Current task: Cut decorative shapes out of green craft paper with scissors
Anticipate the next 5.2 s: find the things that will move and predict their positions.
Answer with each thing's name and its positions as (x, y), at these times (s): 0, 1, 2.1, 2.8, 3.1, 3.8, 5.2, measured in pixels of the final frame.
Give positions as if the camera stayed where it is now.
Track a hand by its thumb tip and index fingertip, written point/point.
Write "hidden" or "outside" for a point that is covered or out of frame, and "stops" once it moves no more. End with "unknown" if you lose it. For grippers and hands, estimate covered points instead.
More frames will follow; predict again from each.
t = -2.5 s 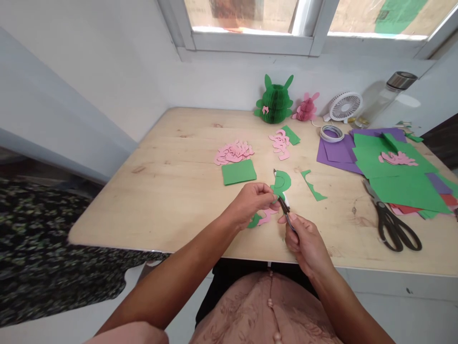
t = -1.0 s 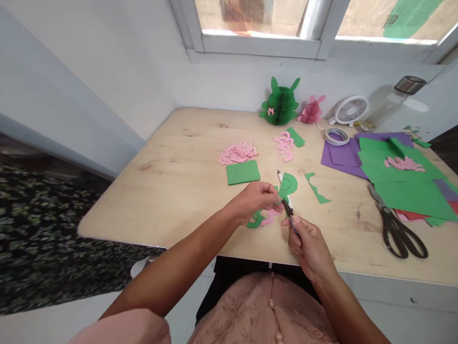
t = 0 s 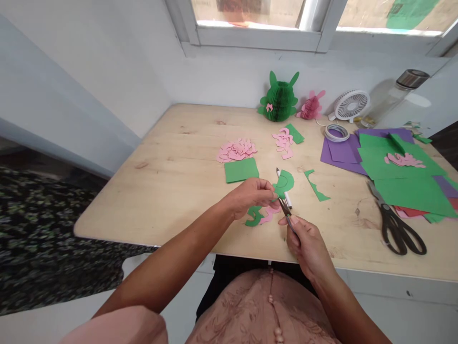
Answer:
small thread snips with blue handles: (288, 214) (288, 214) (288, 215) (289, 214) (304, 214) (303, 214) (289, 221)
green paper cutout with drawn arcs: (285, 183) (289, 187) (289, 188) (290, 188) (288, 190) (296, 200) (293, 199)
left hand: (282, 198)/(273, 199) (280, 202)/(274, 200) (279, 203)/(275, 200) (279, 203)/(274, 200) (279, 205)/(272, 202) (289, 212)/(283, 211) (283, 209)/(277, 212)
right hand: (290, 216)/(283, 225) (290, 215)/(284, 225) (290, 215)/(283, 224) (290, 216)/(283, 224) (301, 219)/(293, 222) (290, 211)/(292, 219) (294, 219)/(281, 229)

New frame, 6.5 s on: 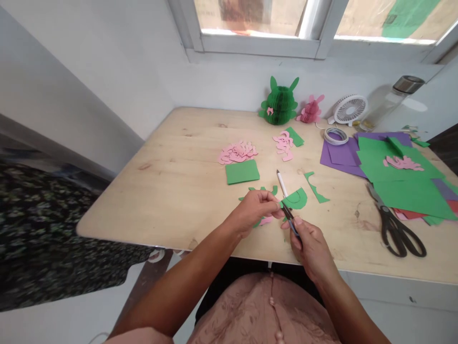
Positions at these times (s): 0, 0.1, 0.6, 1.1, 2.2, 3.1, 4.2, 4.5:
small thread snips with blue handles: (291, 220) (290, 219) (291, 217) (318, 221) (316, 220) (311, 206) (309, 206) (306, 209)
green paper cutout with drawn arcs: (296, 200) (295, 200) (285, 213) (280, 224) (284, 214) (289, 219) (289, 211) (286, 212)
left hand: (283, 208)/(279, 210) (284, 208)/(278, 210) (286, 210)/(278, 211) (259, 202)/(265, 196) (267, 212)/(269, 217) (268, 214)/(274, 214) (288, 222)/(282, 222) (282, 213)/(277, 218)
right hand: (294, 217)/(284, 229) (294, 216)/(284, 229) (294, 218)/(285, 231) (309, 225)/(305, 226) (305, 223)/(302, 222) (295, 213)/(294, 210) (295, 209)/(295, 213) (292, 211)/(293, 214)

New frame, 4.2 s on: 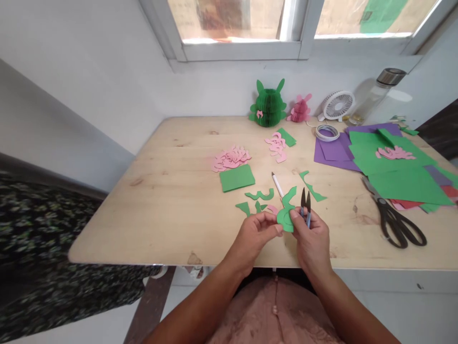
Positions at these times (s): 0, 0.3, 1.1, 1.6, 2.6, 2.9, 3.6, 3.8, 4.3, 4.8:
small thread snips with blue handles: (306, 207) (303, 210) (304, 212) (292, 217) (285, 222) (285, 221) (286, 220) (297, 213) (301, 211) (301, 215)
green paper cutout with drawn arcs: (286, 214) (284, 215) (283, 219) (276, 226) (277, 223) (277, 222) (278, 223) (276, 219) (276, 218) (277, 209)
left hand: (285, 226)/(280, 226) (279, 217)/(275, 222) (279, 218)/(273, 217) (279, 221)/(275, 218) (278, 217)/(273, 216) (277, 216)/(273, 215) (279, 216)/(274, 215) (276, 213)/(270, 214) (273, 216)/(267, 217) (275, 212)/(266, 212)
right hand: (292, 211)/(293, 215) (290, 214)/(291, 216) (308, 216)/(300, 221) (292, 222)/(284, 222) (286, 227)/(278, 227) (286, 227)/(279, 228) (288, 225)/(281, 229) (298, 219)/(289, 222) (291, 217)/(293, 222) (288, 217)/(286, 216)

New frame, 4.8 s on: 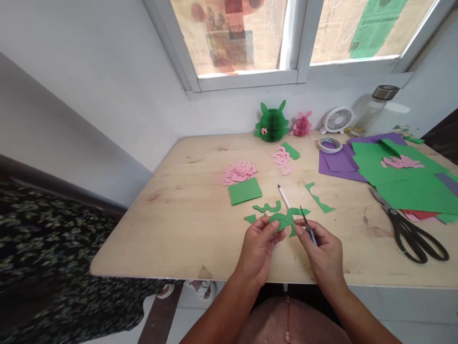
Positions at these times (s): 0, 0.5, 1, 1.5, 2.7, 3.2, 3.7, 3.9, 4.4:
small thread snips with blue handles: (308, 226) (305, 214) (307, 212) (298, 231) (300, 227) stops
green paper cutout with drawn arcs: (285, 221) (288, 221) (284, 216) (284, 210) (291, 209) stops
left hand: (282, 223)/(274, 224) (280, 224)/(277, 228) (280, 220)/(275, 224) (282, 212)/(275, 216) (287, 211)/(283, 214) stops
right hand: (295, 228)/(294, 228) (293, 218)/(296, 228) (299, 216)/(296, 218) (301, 234)/(294, 245) (303, 230)/(297, 241) stops

